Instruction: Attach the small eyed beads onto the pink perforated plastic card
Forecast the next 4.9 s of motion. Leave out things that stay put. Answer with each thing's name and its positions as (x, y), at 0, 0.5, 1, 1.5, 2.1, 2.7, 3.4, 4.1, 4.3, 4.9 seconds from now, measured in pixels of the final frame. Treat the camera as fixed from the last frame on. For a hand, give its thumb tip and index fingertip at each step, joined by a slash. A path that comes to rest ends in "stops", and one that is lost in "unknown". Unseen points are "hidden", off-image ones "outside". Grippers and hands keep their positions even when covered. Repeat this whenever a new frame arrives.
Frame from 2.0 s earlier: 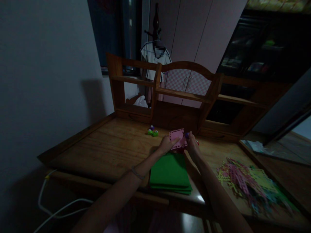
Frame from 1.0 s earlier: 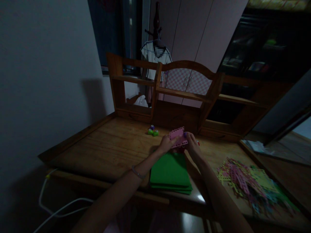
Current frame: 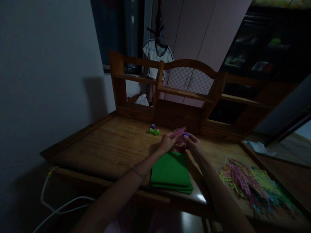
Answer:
left hand: (180, 136)/(179, 136) (181, 137)/(180, 136) (179, 135)/(178, 136) (179, 135)/(179, 135) (180, 135)/(179, 135) (178, 134)/(178, 135) (179, 135)/(178, 136) (177, 132)/(176, 134) stops

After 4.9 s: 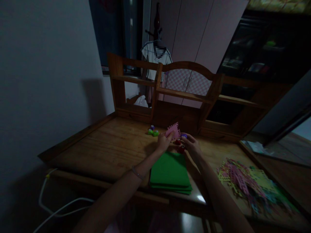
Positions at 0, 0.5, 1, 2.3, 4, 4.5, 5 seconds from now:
left hand: (174, 132)/(173, 135) (175, 133)/(174, 134) (175, 133)/(174, 134) (177, 134)/(176, 136) (178, 137)/(176, 135) (177, 136)/(175, 135) (175, 134)/(173, 138)

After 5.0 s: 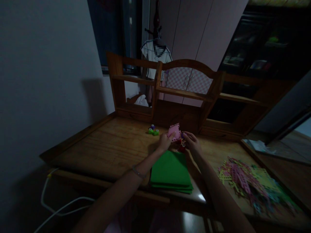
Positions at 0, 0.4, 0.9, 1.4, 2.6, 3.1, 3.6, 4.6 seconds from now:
pink perforated card: (174, 133) (174, 133) (171, 132) (174, 144) stops
purple eyed bead: (183, 135) (183, 136) (189, 134) (189, 135) (183, 139) (185, 140) (182, 142) (184, 138)
left hand: (175, 133)/(174, 137) (175, 133)/(173, 138) (173, 132)/(172, 136) (176, 132)/(170, 124) (180, 138)/(180, 137) (177, 133)/(175, 135) (181, 139)/(180, 138) (174, 131)/(176, 135)
right hand: (186, 136)/(184, 133) (185, 135)/(184, 136) (191, 134)/(192, 134) (194, 132)/(190, 134) (186, 135)/(184, 141) (186, 134)/(185, 142) (183, 137)/(182, 144) (185, 136)/(185, 136)

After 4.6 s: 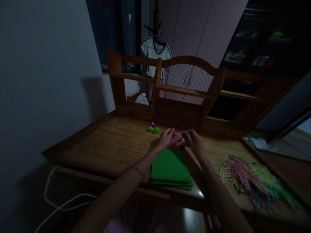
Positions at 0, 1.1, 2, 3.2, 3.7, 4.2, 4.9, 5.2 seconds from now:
purple eyed bead: (184, 135) (186, 131) (177, 135) (181, 131) stops
left hand: (174, 129)/(176, 133) (180, 134)/(181, 133) unknown
right hand: (185, 134)/(185, 134) (190, 131)/(188, 129) (179, 139)/(178, 131) (185, 134)/(184, 129) stops

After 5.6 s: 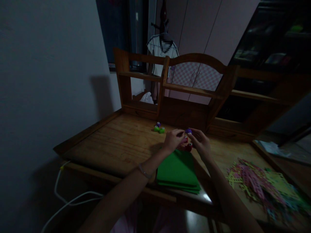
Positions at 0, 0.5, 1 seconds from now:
purple eyed bead: (189, 131) (191, 131) (195, 134)
left hand: (185, 134)/(187, 132) (185, 134)/(186, 132) (174, 127)/(174, 129)
right hand: (190, 136)/(191, 130) (195, 134)/(193, 130) (199, 131)/(192, 131)

